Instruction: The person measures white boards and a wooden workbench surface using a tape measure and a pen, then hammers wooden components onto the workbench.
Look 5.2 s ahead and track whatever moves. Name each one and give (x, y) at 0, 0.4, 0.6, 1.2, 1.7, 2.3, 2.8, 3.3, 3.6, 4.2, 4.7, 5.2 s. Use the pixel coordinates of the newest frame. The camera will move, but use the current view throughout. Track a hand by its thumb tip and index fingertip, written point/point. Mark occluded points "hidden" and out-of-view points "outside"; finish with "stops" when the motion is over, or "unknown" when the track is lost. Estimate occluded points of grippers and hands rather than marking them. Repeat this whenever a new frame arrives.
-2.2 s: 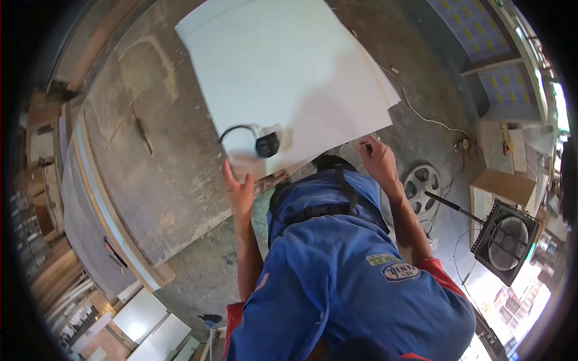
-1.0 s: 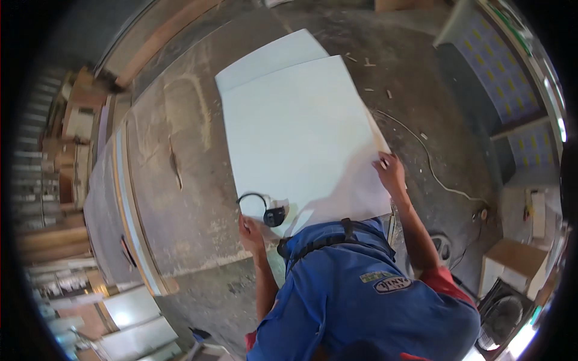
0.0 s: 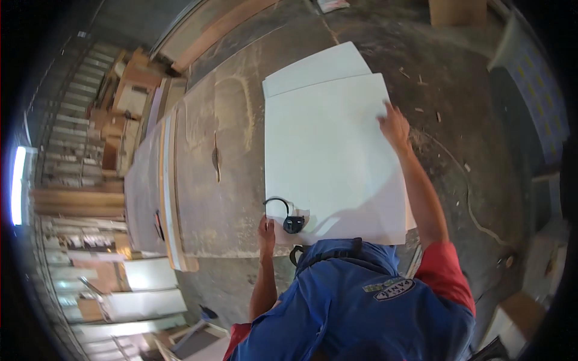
white board: (332, 158) (326, 162) (328, 151) (314, 145) (324, 139) (379, 151) (345, 174) (330, 190) (345, 174) (352, 186) stops
black pen: (406, 149) (411, 192) (392, 199) hidden hidden hidden hidden hidden hidden hidden hidden hidden
left hand: (270, 220)/(268, 213) (279, 238)/(282, 235) (262, 210)/(268, 209) (302, 230)/(289, 217) (300, 221)/(290, 208) (312, 162)/(304, 144) (352, 220)/(354, 200) (334, 236)/(334, 220) (329, 241)/(312, 227) (312, 266)/(303, 257) (320, 265)/(312, 259) (320, 266)/(310, 257)
right hand: (381, 115)/(386, 100) (405, 186)/(412, 177) (385, 195)/(392, 186) (377, 106)/(386, 97) (403, 90)/(406, 87) (453, 216)/(455, 220) (359, 270)/(363, 262) (427, 218)/(427, 215) (437, 156)/(442, 147) (436, 198)/(435, 189) (438, 187)/(438, 180) (426, 170)/(424, 160)

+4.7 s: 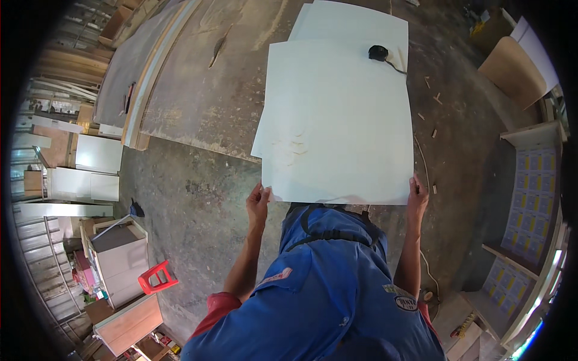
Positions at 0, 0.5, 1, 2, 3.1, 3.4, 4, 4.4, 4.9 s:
white board: (339, 122) (338, 126) (352, 123) (354, 122) (336, 116) (348, 114) stops
black tape measure with yellow blade: (377, 53) (377, 53) (377, 53) (377, 53) (377, 53) (377, 53) (405, 84) (311, 146) (240, 157)
black pen: hidden hidden (395, 180) (412, 127) (389, 160) (389, 161) (378, 156) (380, 158) hidden
left hand: (267, 186)/(262, 177) (267, 186)/(261, 174) (247, 154)/(235, 145) (278, 152)/(263, 125) (297, 72)/(287, 61) (322, 42)/(317, 28) (397, 79)/(408, 69) (311, 136)/(315, 119) (218, 140)/(230, 141)
right hand: (412, 177)/(414, 172) (408, 156)/(411, 149) (391, 174)/(400, 163) (407, 121)/(414, 116) (385, 153)/(389, 145) (385, 153)/(387, 145) (381, 153)/(384, 148) (384, 155)/(387, 149) (299, 158)/(286, 146)

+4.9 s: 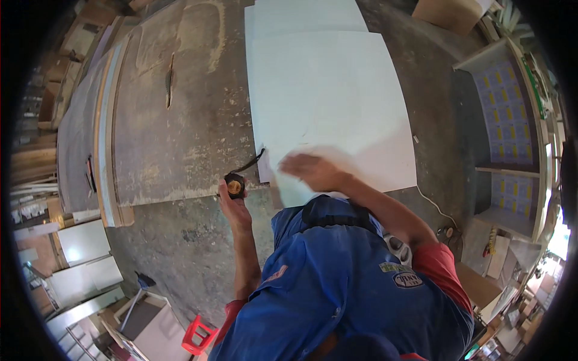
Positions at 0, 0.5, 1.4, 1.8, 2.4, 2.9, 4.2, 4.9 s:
black tape measure with yellow blade: (235, 186) (228, 208) (450, 209) (466, 231) (496, 212) (505, 237) (503, 246) (506, 251)
left hand: (220, 180)/(232, 177) (212, 202)/(219, 195) (447, 213)/(449, 202) (474, 222)/(473, 219) (500, 205)/(497, 204) (530, 169)/(529, 167) (517, 224)/(517, 226) (532, 235)/(531, 237)
right hand: (309, 165)/(291, 159) (369, 131)/(361, 120) (463, 224)/(454, 202) (477, 228)/(470, 223) (499, 211)/(500, 210) (497, 235)/(498, 232) (494, 247)/(497, 250) (488, 271)/(490, 274)

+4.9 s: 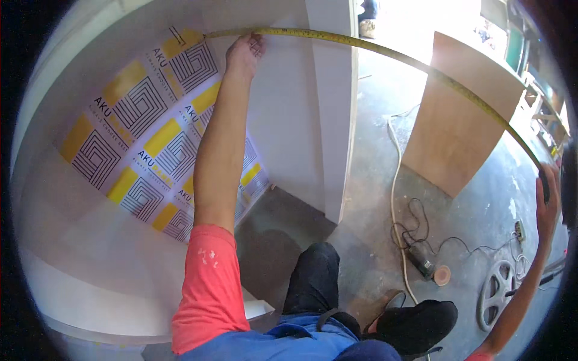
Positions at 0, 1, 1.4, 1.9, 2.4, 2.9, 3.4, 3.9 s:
left hand: (246, 29)/(251, 29) (268, 11)/(273, 12) (271, 13)/(275, 13) (271, 12)/(275, 13) (273, 5)/(278, 7) (268, 2)/(274, 2) stops

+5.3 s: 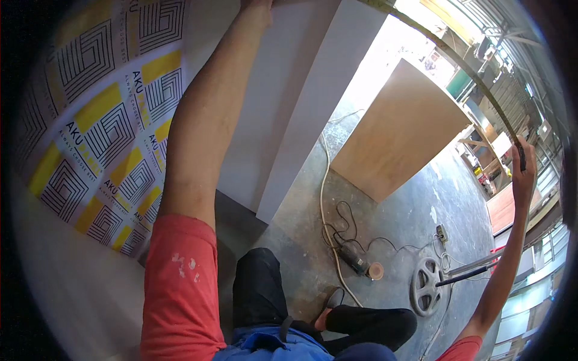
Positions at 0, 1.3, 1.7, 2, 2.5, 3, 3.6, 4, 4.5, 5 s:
black tape measure with yellow blade: (522, 158) (364, 280) (364, 276) (404, 335) (456, 337) (487, 340) (510, 311) (517, 324) hidden hidden
left hand: outside (255, 266)/(245, 251) (268, 294)/(260, 282) (317, 297)/(312, 289) (469, 327)/(453, 334) (493, 336)/(483, 345) (513, 311)/(508, 316) (519, 326)/(515, 330) unknown
right hand: (517, 146)/(518, 135) (357, 281)/(363, 263) (363, 275)/(365, 274) (416, 325)/(394, 337) (475, 329)/(455, 333) outside (497, 355)/(492, 357) unknown

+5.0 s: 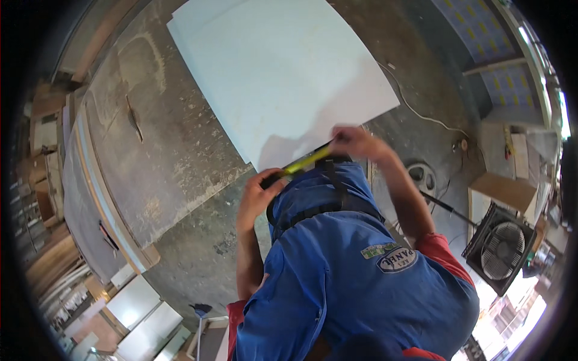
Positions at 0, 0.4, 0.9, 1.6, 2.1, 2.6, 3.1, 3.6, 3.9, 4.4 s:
black tape measure with yellow blade: (270, 180) (246, 182) (246, 188) (251, 178) (253, 170) stops
black pen: (341, 137) (404, 95) (390, 104) (376, 161) (324, 138) (309, 116) (333, 118) (325, 129) (302, 133) (293, 134)
left hand: (284, 180)/(281, 169) (253, 171)/(249, 173) (254, 178)/(251, 182) (260, 165)/(255, 168) (257, 157)/(257, 155) stops
right hand: (333, 142)/(333, 140) (396, 90)/(400, 93) (385, 99)/(387, 99) (384, 143)/(376, 143) (324, 132)/(319, 136) (302, 118)/(299, 116) (325, 118)/(323, 116) (318, 125)/(317, 123) (297, 133)/(296, 130) (288, 137)/(287, 137)

